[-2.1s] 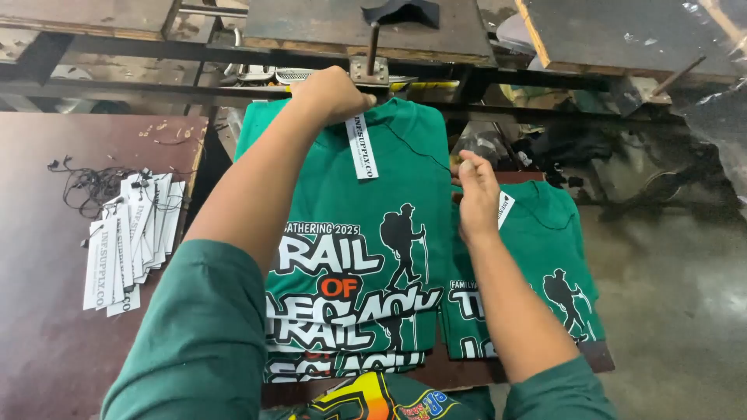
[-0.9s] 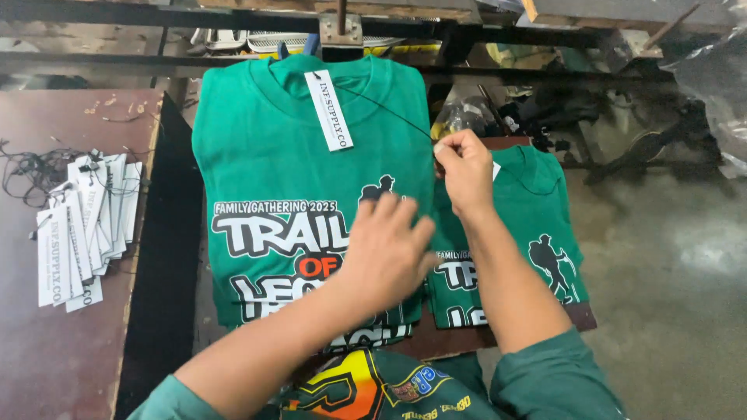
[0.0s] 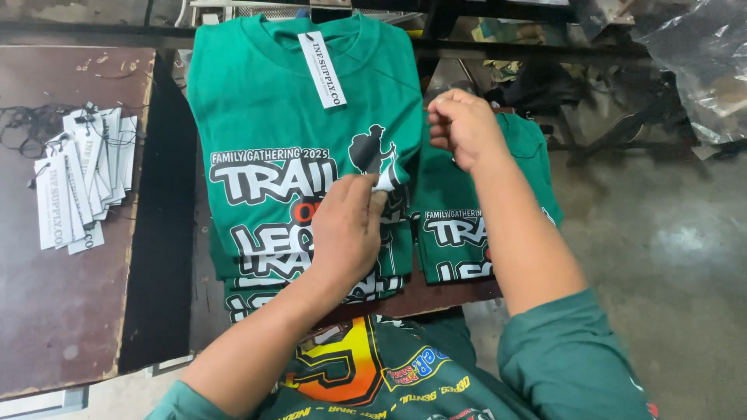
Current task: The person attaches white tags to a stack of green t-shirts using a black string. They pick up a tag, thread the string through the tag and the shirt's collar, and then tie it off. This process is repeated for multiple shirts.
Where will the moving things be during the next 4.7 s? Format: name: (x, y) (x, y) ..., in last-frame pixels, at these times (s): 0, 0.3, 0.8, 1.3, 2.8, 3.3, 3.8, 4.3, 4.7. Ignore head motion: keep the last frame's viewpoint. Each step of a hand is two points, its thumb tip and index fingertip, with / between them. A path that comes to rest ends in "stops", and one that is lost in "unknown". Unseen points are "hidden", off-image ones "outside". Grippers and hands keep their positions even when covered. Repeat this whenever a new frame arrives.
green printed t-shirt: (308, 140) (309, 138) (315, 134) (326, 126) (489, 185) (487, 175) (489, 183) (471, 173) (471, 173)
white tag with black string: (322, 70) (323, 68) (322, 69) (323, 65) (481, 134) (488, 137) stops
left hand: (379, 190)/(377, 184) (406, 218)/(401, 198) (296, 231)/(322, 201) (309, 223)/(316, 182) (477, 250)/(482, 224) (497, 238)/(477, 196) (488, 251)/(468, 204) (189, 110)/(185, 101) (38, 170)/(32, 170)
right hand: (436, 103)/(430, 108) (426, 98)/(422, 99) (421, 103)/(417, 106) (420, 86)/(419, 91) (540, 151)/(537, 152) (538, 132)/(535, 120) (486, 142)/(504, 126) (379, 82)/(397, 22) (186, 92)/(174, 76)

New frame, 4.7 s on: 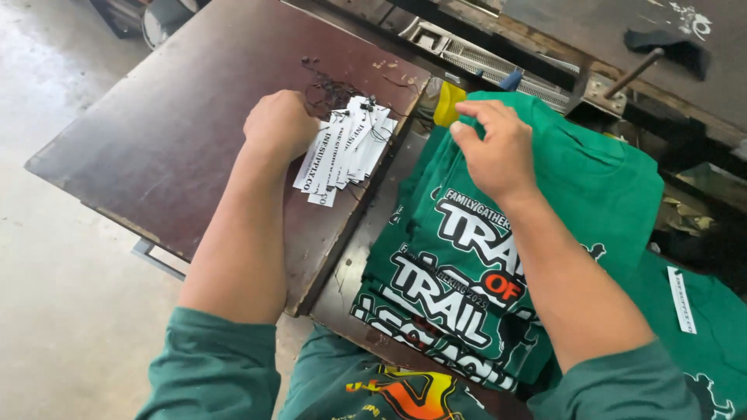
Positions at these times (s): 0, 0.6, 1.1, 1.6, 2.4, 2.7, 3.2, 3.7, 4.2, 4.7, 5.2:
white tag with black string: (310, 157) (312, 151) (297, 137) (294, 107) (291, 82) (301, 89) (314, 98) (325, 108) (341, 115) (414, 117) (513, 166)
white tag with black string: hidden hidden hidden (284, 138) (302, 100) (311, 109) (323, 117) (333, 128) (350, 131) (400, 142) (470, 190)
left hand: (313, 124)/(306, 121) (319, 129)/(316, 121) (308, 99)/(296, 107) (291, 52)/(289, 64) (260, 24)/(262, 45) (280, 31)/(279, 48) (306, 47)/(299, 65) (327, 55)/(319, 68) (339, 52)/(331, 67) (406, 46)/(396, 65) (511, 95)/(505, 112)
right hand: (454, 126)/(456, 111) (429, 134)/(434, 124) (432, 135)/(432, 126) (432, 134)/(432, 127) (431, 135)/(431, 129) (407, 162)/(399, 134) (384, 148)/(377, 117) (365, 153)/(365, 103) (363, 153)/(357, 113) (473, 134)/(470, 133) (576, 145)/(574, 150)

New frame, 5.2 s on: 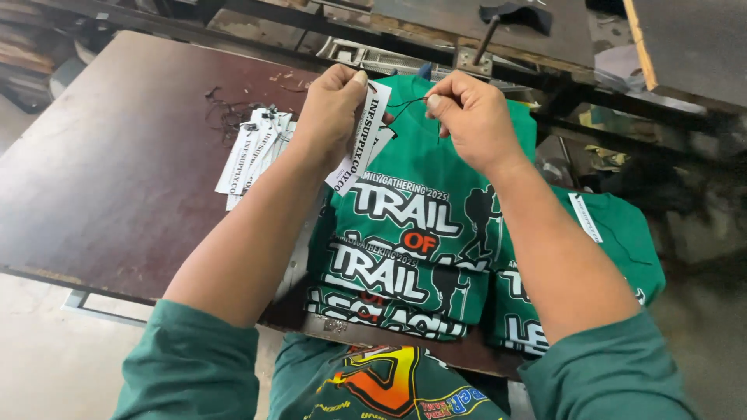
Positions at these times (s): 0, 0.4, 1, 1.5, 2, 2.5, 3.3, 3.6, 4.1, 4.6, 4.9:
green printed t-shirt: (438, 181) (438, 181) (438, 181) (438, 181) (438, 181) (438, 181) (438, 181) (438, 181) (438, 181) (430, 163) (438, 162)
white tag with black string: (368, 126) (412, 141) (410, 138) (395, 127) (386, 97) (224, 116) (219, 158) stops
white tag with black string: (360, 161) (391, 181) (390, 184) (405, 180) (403, 185) (402, 185) (400, 195) (399, 198) (406, 183) stops
left hand: (364, 73)/(363, 87) (403, 108)/(404, 116) (397, 100)/(403, 110) (382, 83)/(386, 97) (370, 49)/(374, 65) (217, 73)/(213, 78) (435, 130)/(435, 125) (452, 144)/(454, 135) (443, 92)/(438, 91) (450, 117)/(444, 115) (448, 85)/(448, 86)
right hand: (431, 102)/(430, 106) (477, 132)/(472, 124) (422, 142)/(417, 138) (448, 147)/(440, 145) (411, 176)/(414, 156) (434, 163)/(432, 147) (449, 154)/(446, 142) (461, 131)/(462, 133) (469, 95)/(468, 88) (460, 94)/(462, 99) (466, 93)/(467, 98)

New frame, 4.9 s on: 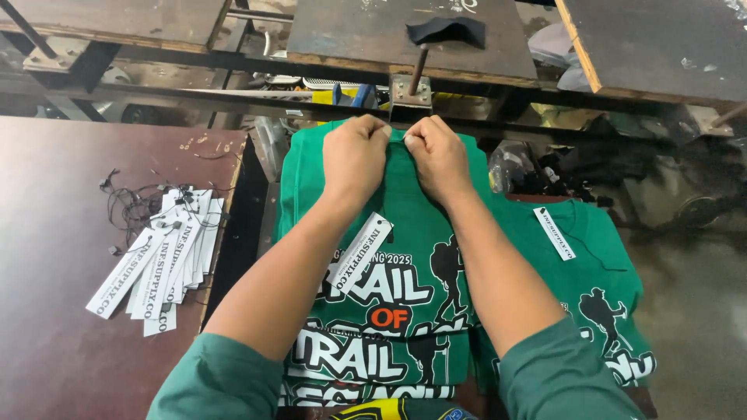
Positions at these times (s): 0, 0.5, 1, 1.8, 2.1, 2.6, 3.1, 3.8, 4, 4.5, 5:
left hand: (386, 132)/(387, 132) (387, 139)/(385, 137) (389, 144)/(387, 143) (388, 143)/(388, 145) (390, 147)/(389, 148) (379, 137)/(378, 139) (378, 136)/(378, 138) (370, 128)/(376, 131) (386, 140)/(381, 142) (391, 145)/(386, 148) (386, 141)/(385, 142)
right hand: (408, 137)/(410, 142) (403, 138)/(406, 135) (405, 132)/(408, 139) (394, 147)/(398, 141) (393, 141)/(400, 147) (418, 131)/(420, 134) (400, 146)/(399, 146) (397, 140)/(401, 142) (398, 141)/(402, 141) (400, 149)/(406, 140) (398, 147)/(405, 147)

